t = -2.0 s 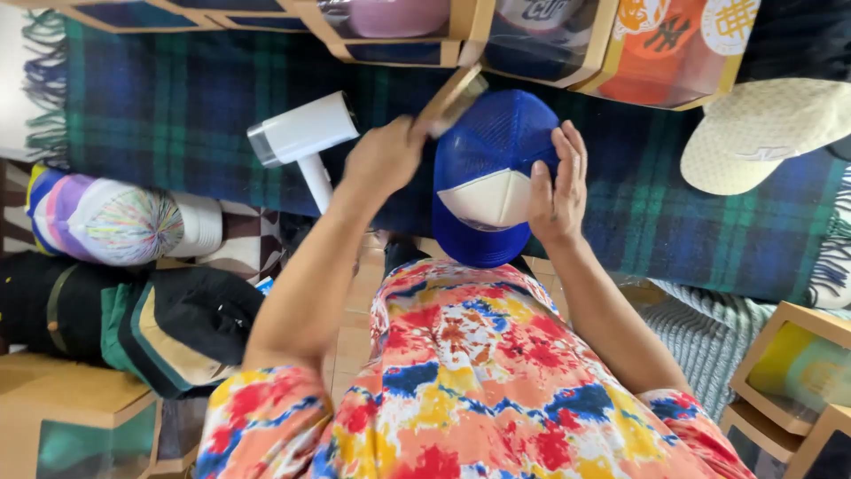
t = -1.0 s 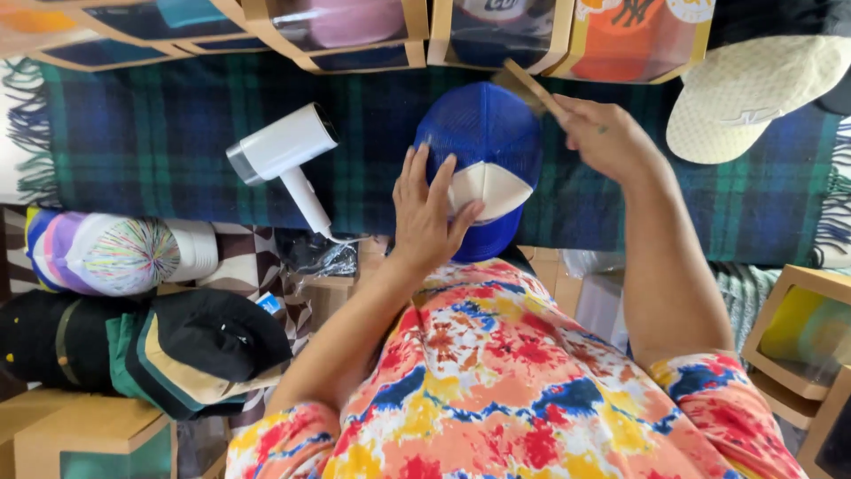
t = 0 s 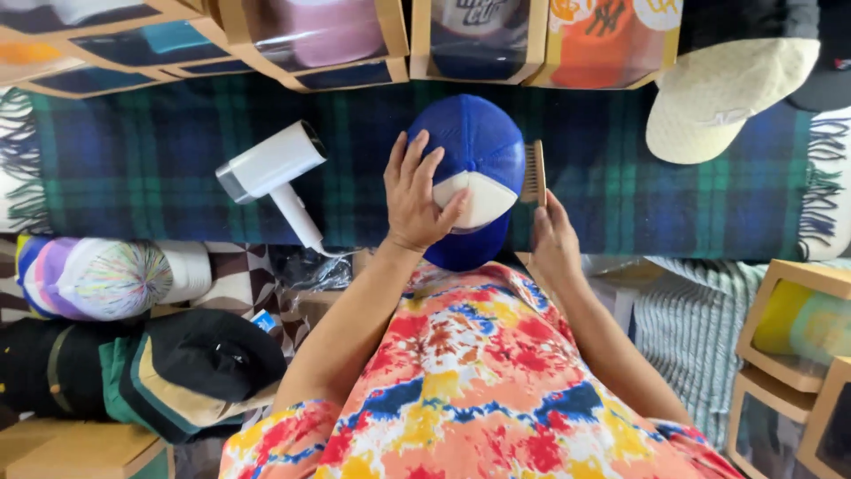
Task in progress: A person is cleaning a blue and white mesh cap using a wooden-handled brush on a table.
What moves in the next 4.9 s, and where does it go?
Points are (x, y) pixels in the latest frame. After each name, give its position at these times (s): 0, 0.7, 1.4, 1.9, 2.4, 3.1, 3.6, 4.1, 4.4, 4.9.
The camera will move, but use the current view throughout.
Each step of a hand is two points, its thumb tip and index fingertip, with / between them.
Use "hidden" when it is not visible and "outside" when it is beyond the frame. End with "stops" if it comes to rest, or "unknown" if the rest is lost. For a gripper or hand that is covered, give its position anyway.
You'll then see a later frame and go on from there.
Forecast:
wooden-handled brush: (536, 178) (470, 171) (466, 149) (515, 153) (481, 165) (504, 182) (558, 150) (528, 129) (550, 118) (449, 150)
left hand: (470, 193)/(440, 149) (483, 229)/(472, 197) (481, 229)/(477, 197) (480, 230)/(477, 197) (468, 231)/(458, 203) (429, 230)/(411, 210) (427, 230)/(415, 216) (419, 254)/(405, 236) (472, 228)/(472, 206) (425, 160)/(411, 176)
right hand: (533, 212)/(537, 192) (508, 218)/(502, 186) (505, 184)/(499, 160) (530, 205)/(541, 172) (503, 205)/(506, 199) (527, 222)/(531, 208) (565, 183)/(550, 198) (543, 151)/(542, 167) (553, 167)/(553, 171) (458, 222)/(455, 195)

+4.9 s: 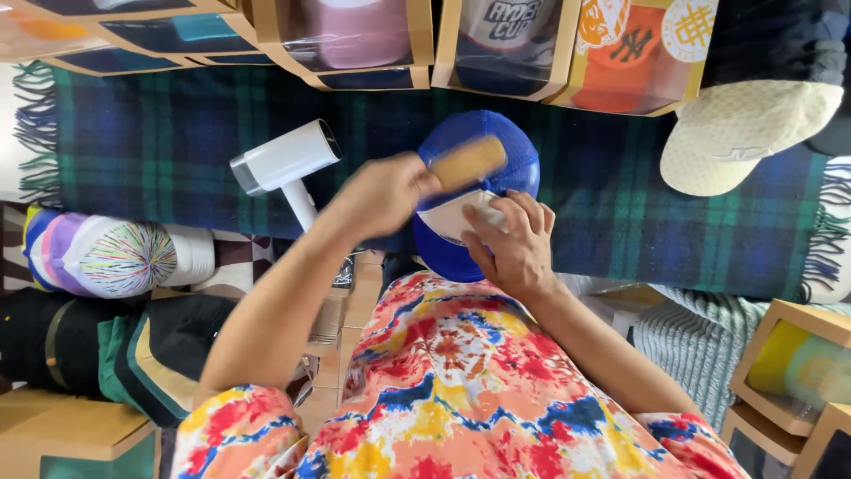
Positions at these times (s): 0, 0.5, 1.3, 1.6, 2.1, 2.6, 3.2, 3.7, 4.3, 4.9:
wooden-handled brush: (464, 165) (477, 99) (403, 145) (410, 162) (450, 199) (418, 210) (384, 213) (411, 252) (558, 253) (550, 253)
left hand: (440, 174)/(424, 187) (443, 112)/(451, 113) (395, 165)/(376, 175) (397, 199)/(395, 194) (440, 231)/(424, 232) (419, 238)/(403, 246) (381, 233)/(380, 250) (362, 252)/(388, 251) (421, 230)/(423, 234) (423, 228)/(424, 235)
right hand: (466, 238)/(466, 211) (465, 229)/(466, 213) (466, 233)/(461, 213) (496, 175)/(509, 152) (507, 149)/(508, 121) (507, 148)/(510, 120) (517, 160)/(519, 146) (437, 288)/(444, 271) (571, 279)/(582, 278) (568, 279)/(575, 274)

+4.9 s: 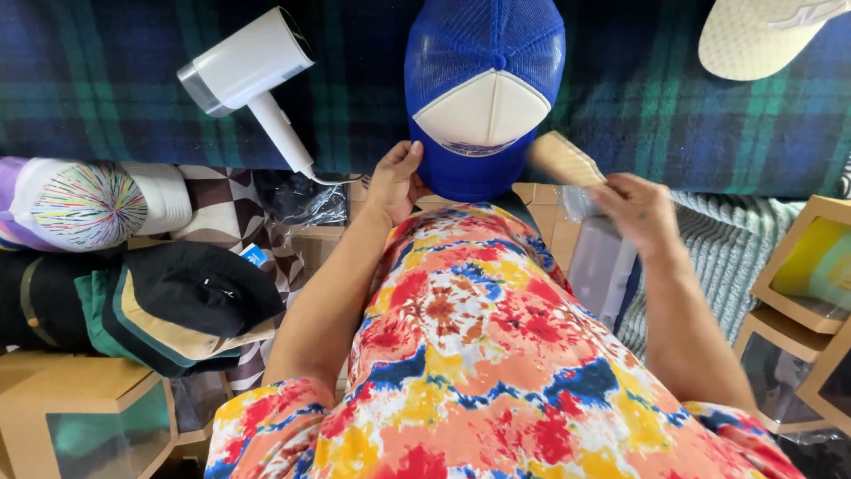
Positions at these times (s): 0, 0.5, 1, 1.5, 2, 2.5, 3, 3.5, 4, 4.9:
wooden-handled brush: (569, 164) (571, 167) (565, 162) (579, 167) (489, 142) (545, 90) (500, 166) (558, 88) (577, 93) (595, 68)
left hand: (421, 143)/(424, 152) (421, 145)/(425, 152) (417, 149)/(426, 149) (421, 160)/(425, 157) (421, 158)/(423, 159) (422, 160)/(425, 161) (420, 162)/(421, 162) (421, 156)/(424, 157) (495, 145)/(468, 96) (510, 141)/(499, 91)
right hand: (591, 191)/(598, 185) (597, 190)/(608, 184) (588, 195)/(602, 195) (592, 204)/(618, 224) (524, 170)/(543, 175) (558, 136)/(569, 147) (546, 153)/(550, 157) (565, 136)/(559, 138) (574, 137)/(562, 150) (588, 122)/(587, 115)

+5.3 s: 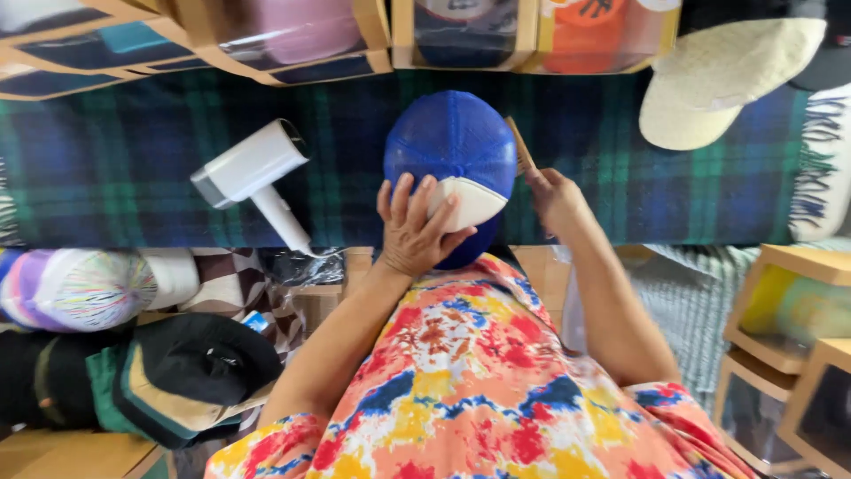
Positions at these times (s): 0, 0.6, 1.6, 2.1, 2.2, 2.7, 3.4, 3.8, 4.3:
wooden-handled brush: (521, 146) (505, 119) (406, 96) (376, 131) (373, 107) (374, 120) (385, 161) (431, 168) (416, 159)
left hand: (471, 231)/(457, 196) (471, 231)/(458, 198) (384, 126)/(375, 87) (344, 135)/(354, 133) (348, 119)/(345, 128) (346, 147)/(349, 126) (387, 206)/(375, 173) (429, 223)/(418, 180) (398, 210)/(400, 173)
right hand: (534, 171)/(527, 178) (524, 157)/(524, 161) (440, 211)/(438, 201) (443, 205)/(442, 202) (443, 207)/(443, 203) (442, 208)/(442, 206) (435, 203)/(466, 143) (436, 200)/(475, 143) (435, 207)/(477, 145)

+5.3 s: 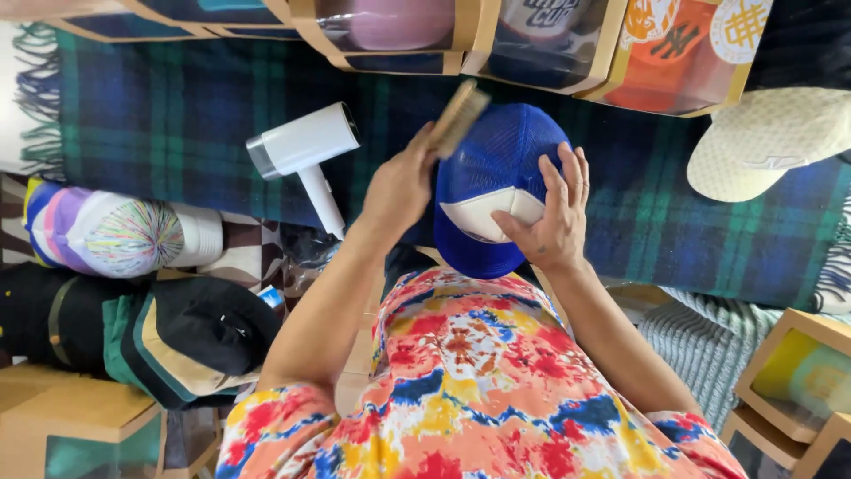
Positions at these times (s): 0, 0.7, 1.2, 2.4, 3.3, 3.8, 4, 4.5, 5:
wooden-handled brush: (455, 121) (420, 161) (481, 158) (586, 184) (460, 241) (545, 261) (492, 278) (510, 275) (455, 265)
left hand: (433, 154)/(432, 123) (401, 177)/(397, 170) (504, 203)/(499, 199) (446, 229)/(448, 223) (420, 221)/(447, 245) (444, 228)/(446, 234) (443, 227)/(444, 237) (446, 227)/(448, 235) (414, 215)/(449, 240)
right hand: (490, 213)/(545, 158) (502, 207)/(549, 162) (522, 231)/(525, 187) (594, 228)/(581, 223) (476, 276)/(489, 268) (557, 292)/(570, 288) (514, 299)/(526, 296) (532, 293)/(548, 298) (485, 288)/(498, 281)

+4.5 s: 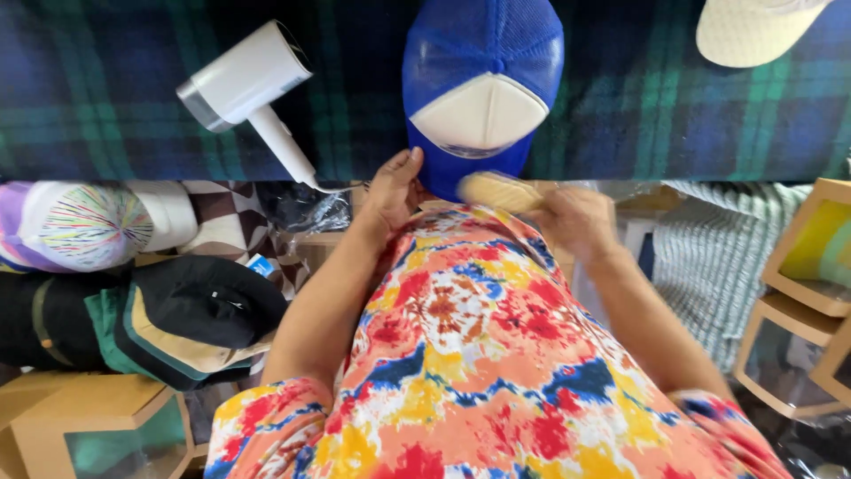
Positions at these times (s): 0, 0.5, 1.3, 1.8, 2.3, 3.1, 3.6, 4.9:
wooden-handled brush: (504, 193) (437, 187) (467, 206) (460, 164) (492, 164) (568, 83) (570, 91) outside
left hand: (422, 148)/(426, 159) (381, 139)/(427, 162) (423, 155)/(428, 157) (421, 156)/(427, 159) (421, 158)/(426, 163) (421, 154)/(428, 161) (422, 150)/(430, 157) (509, 135)/(508, 93)
right hand: (530, 208)/(548, 211) (475, 207)/(488, 197) (493, 215)/(498, 207) (500, 171)/(507, 159) (532, 163)/(548, 163) (572, 129)/(561, 148) (568, 134)/(551, 152) (566, 45)/outside

